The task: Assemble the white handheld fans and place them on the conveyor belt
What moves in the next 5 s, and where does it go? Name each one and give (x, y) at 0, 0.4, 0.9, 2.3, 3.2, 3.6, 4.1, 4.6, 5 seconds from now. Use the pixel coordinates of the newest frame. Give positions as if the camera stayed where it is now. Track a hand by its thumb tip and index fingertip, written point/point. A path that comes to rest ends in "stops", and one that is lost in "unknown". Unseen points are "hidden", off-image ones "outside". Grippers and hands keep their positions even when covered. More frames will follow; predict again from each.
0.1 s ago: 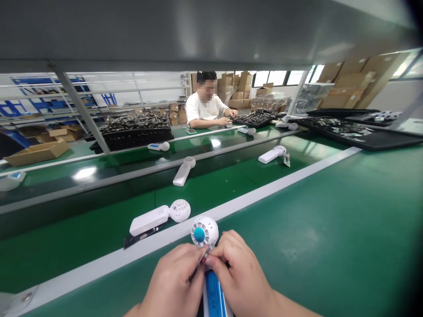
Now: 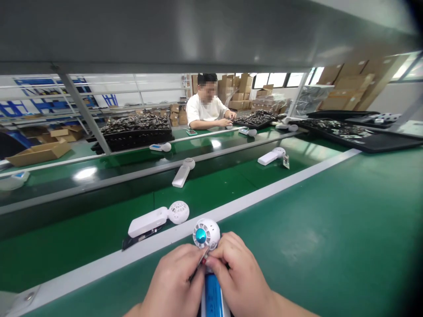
white handheld fan with blue battery: (210, 269) (132, 190) outside stops
white handheld fan with blue battery: (182, 173) (182, 173) hidden (182, 281) (188, 282) (189, 283) (189, 282) (188, 279) (197, 290)
left hand: (207, 263)/(220, 269) (132, 169)/(116, 161) unknown
right hand: (212, 255)/(213, 268) (221, 234)/(218, 233) (223, 228)/(219, 229) (195, 275)/(188, 278) (197, 271)/(196, 283) (197, 269)/(199, 288) (199, 276)/(189, 278) (199, 268)/(197, 277) (202, 270)/(200, 278)

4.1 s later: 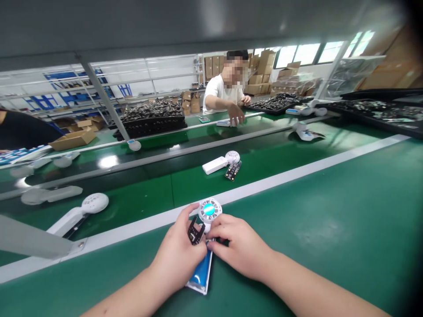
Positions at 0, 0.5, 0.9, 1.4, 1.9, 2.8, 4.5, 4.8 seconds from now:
white handheld fan with blue battery: (204, 244) (203, 242) (213, 249) (222, 247) (220, 254) (201, 280) (76, 193) (76, 193)
white handheld fan with blue battery: (221, 162) (221, 162) (221, 162) (221, 162) (221, 162) (221, 162) (293, 213) (328, 228)
left hand: (204, 238)/(199, 207) (193, 239)/(192, 211) (202, 238)/(207, 233) (206, 245)/(216, 233) (204, 257)/(222, 236) (199, 250)/(213, 236) unknown
right hand: (212, 244)/(203, 244) (212, 238)/(211, 243) (215, 239)/(214, 244) (217, 237)/(215, 248) (217, 241)/(210, 247) (215, 244)/(212, 251) (272, 178)/(274, 178) (272, 165)/(276, 159)

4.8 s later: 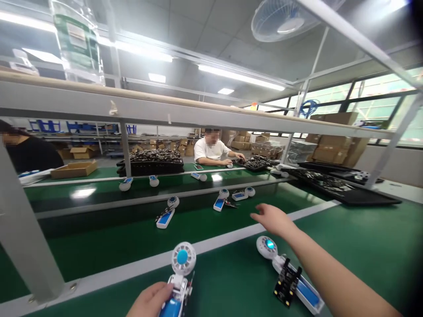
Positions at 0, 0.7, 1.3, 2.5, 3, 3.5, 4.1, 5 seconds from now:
white handheld fan with blue battery: hidden hidden (174, 297) (185, 291) (189, 291) (156, 223) (98, 231) (98, 231)
white handheld fan with blue battery: (221, 200) (214, 211) (224, 233) (224, 233) (224, 233) (214, 229) (226, 247) (263, 262)
white handheld fan with blue battery: (243, 194) (243, 194) (243, 194) (243, 194) (243, 194) (243, 194) (190, 203) (199, 279)
right hand: (250, 215)/(253, 210) (220, 217)/(225, 213) outside/(185, 315) (187, 298)/(188, 303) (185, 299)/(182, 311) (221, 248)/(223, 227) (237, 267)/(234, 258) (211, 268)/(205, 265)

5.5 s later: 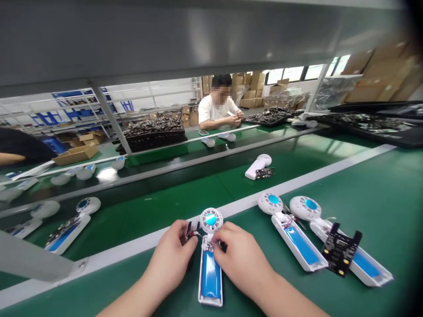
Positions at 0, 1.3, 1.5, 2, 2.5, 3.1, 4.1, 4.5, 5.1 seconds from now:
white handheld fan with blue battery: (211, 256) (207, 266) (198, 268) (203, 266) (207, 271) (219, 268) (220, 267) (217, 268) (191, 174)
left hand: (194, 235)/(195, 232) (204, 252)/(204, 237) (206, 243)/(202, 233) (206, 244)/(203, 232) (203, 248)/(210, 239) (204, 251)/(212, 249) (206, 252)/(214, 253) (205, 251)/(214, 251) (178, 179)/(170, 168)
right hand: (220, 244)/(213, 247) (220, 244)/(220, 252) (213, 248)/(212, 258) (213, 250)/(211, 256) (215, 251)/(213, 259) (219, 254)/(223, 263) (216, 251)/(218, 262) (216, 251)/(215, 261) (224, 230)/(222, 223)

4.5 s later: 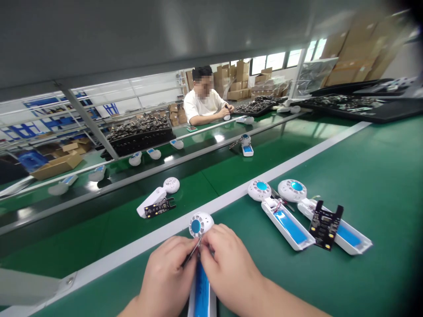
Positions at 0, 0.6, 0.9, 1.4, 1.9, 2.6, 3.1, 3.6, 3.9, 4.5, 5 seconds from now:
white handheld fan with blue battery: (202, 264) (163, 170) (4, 266) stops
white handheld fan with blue battery: (157, 197) (157, 197) (138, 203) (172, 250) (192, 270) (194, 276) (193, 277) (191, 278) (148, 231) (84, 212) (84, 212)
white handheld fan with blue battery: (247, 145) (247, 145) (247, 145) (247, 145) (247, 145) (247, 145) (247, 145) (247, 145) (247, 145) (180, 189) (209, 265)
left hand: (195, 248)/(205, 246) (164, 179)/(155, 168) (139, 207)/(138, 198) (171, 232)/(177, 243) (180, 254)/(185, 232) (185, 264)/(196, 250) (187, 268)/(197, 252) (190, 275)/(207, 262) (136, 219)/(141, 212) (179, 201)/(176, 198) (186, 270)/(190, 245)
right hand: (208, 245)/(206, 256) (214, 224)/(212, 216) (209, 233)/(204, 225) (200, 239)/(196, 244) (202, 252)/(196, 259) (199, 257)/(202, 267) (199, 256)/(200, 269) (199, 261)/(202, 274) (204, 241)/(194, 236) (216, 221)/(207, 224) (211, 231)/(204, 236)

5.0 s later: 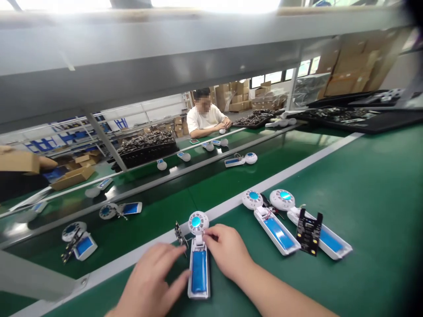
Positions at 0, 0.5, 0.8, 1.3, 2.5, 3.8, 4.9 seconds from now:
white handheld fan with blue battery: (199, 254) (202, 256) (201, 257) (200, 261) (197, 263) hidden hidden
white handheld fan with blue battery: (241, 160) (241, 160) (241, 160) (241, 160) (241, 160) (183, 187) (197, 256)
left hand: (186, 271)/(189, 249) (176, 261)/(192, 225) (192, 248)/(195, 233) (194, 256)/(200, 246) (195, 254)/(204, 244) (181, 188)/(178, 184) (182, 238)/(185, 243)
right hand: (209, 237)/(203, 241) (208, 237)/(204, 241) (204, 247)/(201, 252) (202, 250)/(201, 256) (202, 251)/(202, 260) (212, 231)/(202, 230) (207, 240)/(202, 245)

